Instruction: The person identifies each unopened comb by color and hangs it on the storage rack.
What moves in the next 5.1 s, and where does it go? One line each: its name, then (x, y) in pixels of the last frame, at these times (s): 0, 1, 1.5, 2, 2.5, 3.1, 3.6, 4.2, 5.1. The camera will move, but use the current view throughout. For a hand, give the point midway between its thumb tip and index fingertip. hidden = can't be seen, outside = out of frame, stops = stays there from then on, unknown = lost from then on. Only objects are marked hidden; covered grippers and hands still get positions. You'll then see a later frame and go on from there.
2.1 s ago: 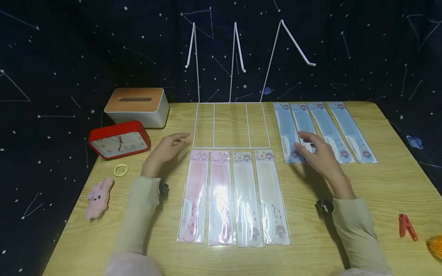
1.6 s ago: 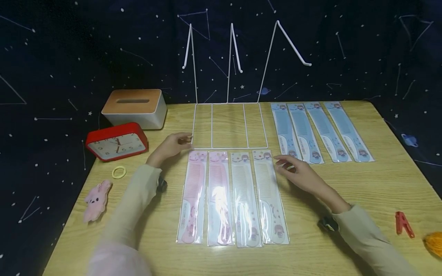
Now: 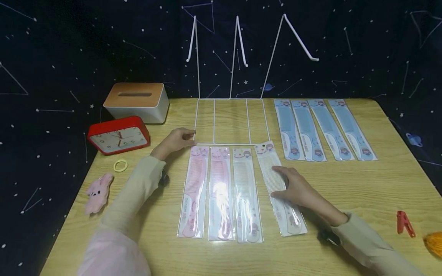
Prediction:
packaged white comb: (278, 187) (247, 131) (215, 111) (205, 95) (202, 77) (197, 73) (197, 70) stops
right hand: (277, 180) (254, 136) (221, 116) (214, 100) (209, 82) (211, 88) (224, 100) (244, 138) (243, 184)

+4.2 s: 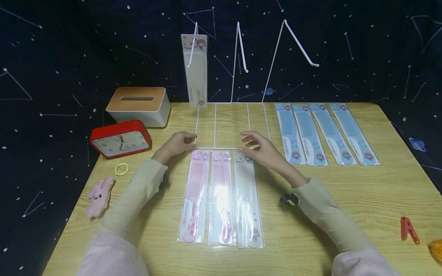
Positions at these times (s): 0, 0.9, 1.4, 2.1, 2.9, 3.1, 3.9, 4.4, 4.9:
packaged white comb: (247, 198) (247, 198) (255, 196) (249, 161) (212, 115) (210, 111) (201, 87) (198, 81) (198, 81)
right hand: (244, 141) (243, 188) (252, 188) (250, 158) (216, 118) (215, 114) (206, 90) (212, 103) (229, 145)

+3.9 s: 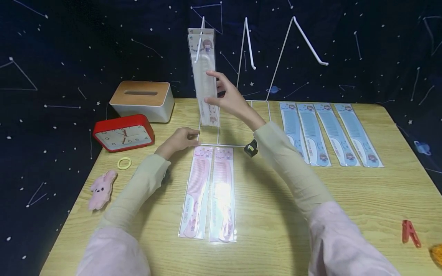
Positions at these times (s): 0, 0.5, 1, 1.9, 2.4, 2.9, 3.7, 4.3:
packaged pink comb: (223, 193) (223, 193) (223, 193) (229, 194) (246, 193) (254, 190) (255, 126) (250, 103)
right hand: (212, 86) (217, 99) (232, 143) (225, 185) (243, 188) (253, 180) (262, 130) (257, 105)

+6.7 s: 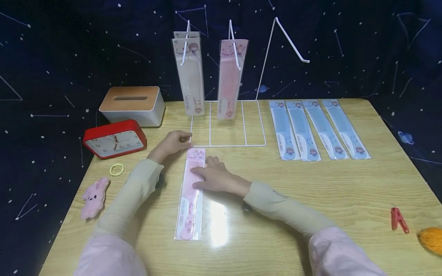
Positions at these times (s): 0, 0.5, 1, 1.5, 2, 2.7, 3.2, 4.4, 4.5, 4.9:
packaged pink comb: (191, 192) (224, 194) (242, 196) (242, 163) (244, 121) (231, 92) (231, 87) stops
right hand: (197, 178) (220, 186) (238, 186) (243, 159) (247, 119) (236, 92) (237, 95) (329, 120) (334, 121) (349, 130)

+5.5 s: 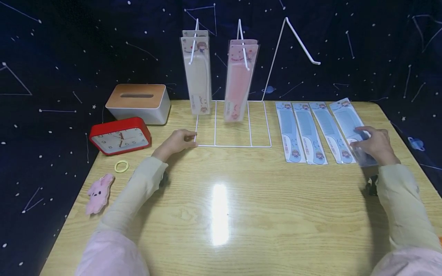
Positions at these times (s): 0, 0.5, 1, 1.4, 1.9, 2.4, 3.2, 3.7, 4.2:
packaged blue comb: (355, 131) (352, 122) (341, 112) (334, 114) (311, 112) (290, 88) (285, 78) stops
right hand: (359, 137) (357, 127) (346, 126) (333, 135) (314, 129) (293, 103) (291, 102) (320, 116) (334, 129)

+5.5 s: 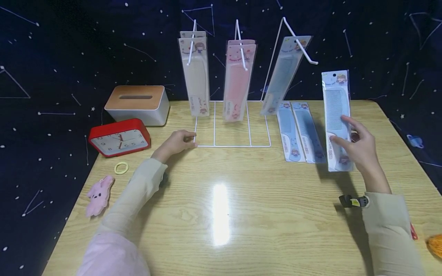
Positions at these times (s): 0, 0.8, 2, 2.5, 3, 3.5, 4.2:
packaged blue comb: (338, 121) (318, 120) (286, 83) (285, 78) stops
right hand: (341, 125) (323, 135) (289, 96) (289, 99) (304, 114) (308, 130) (313, 135)

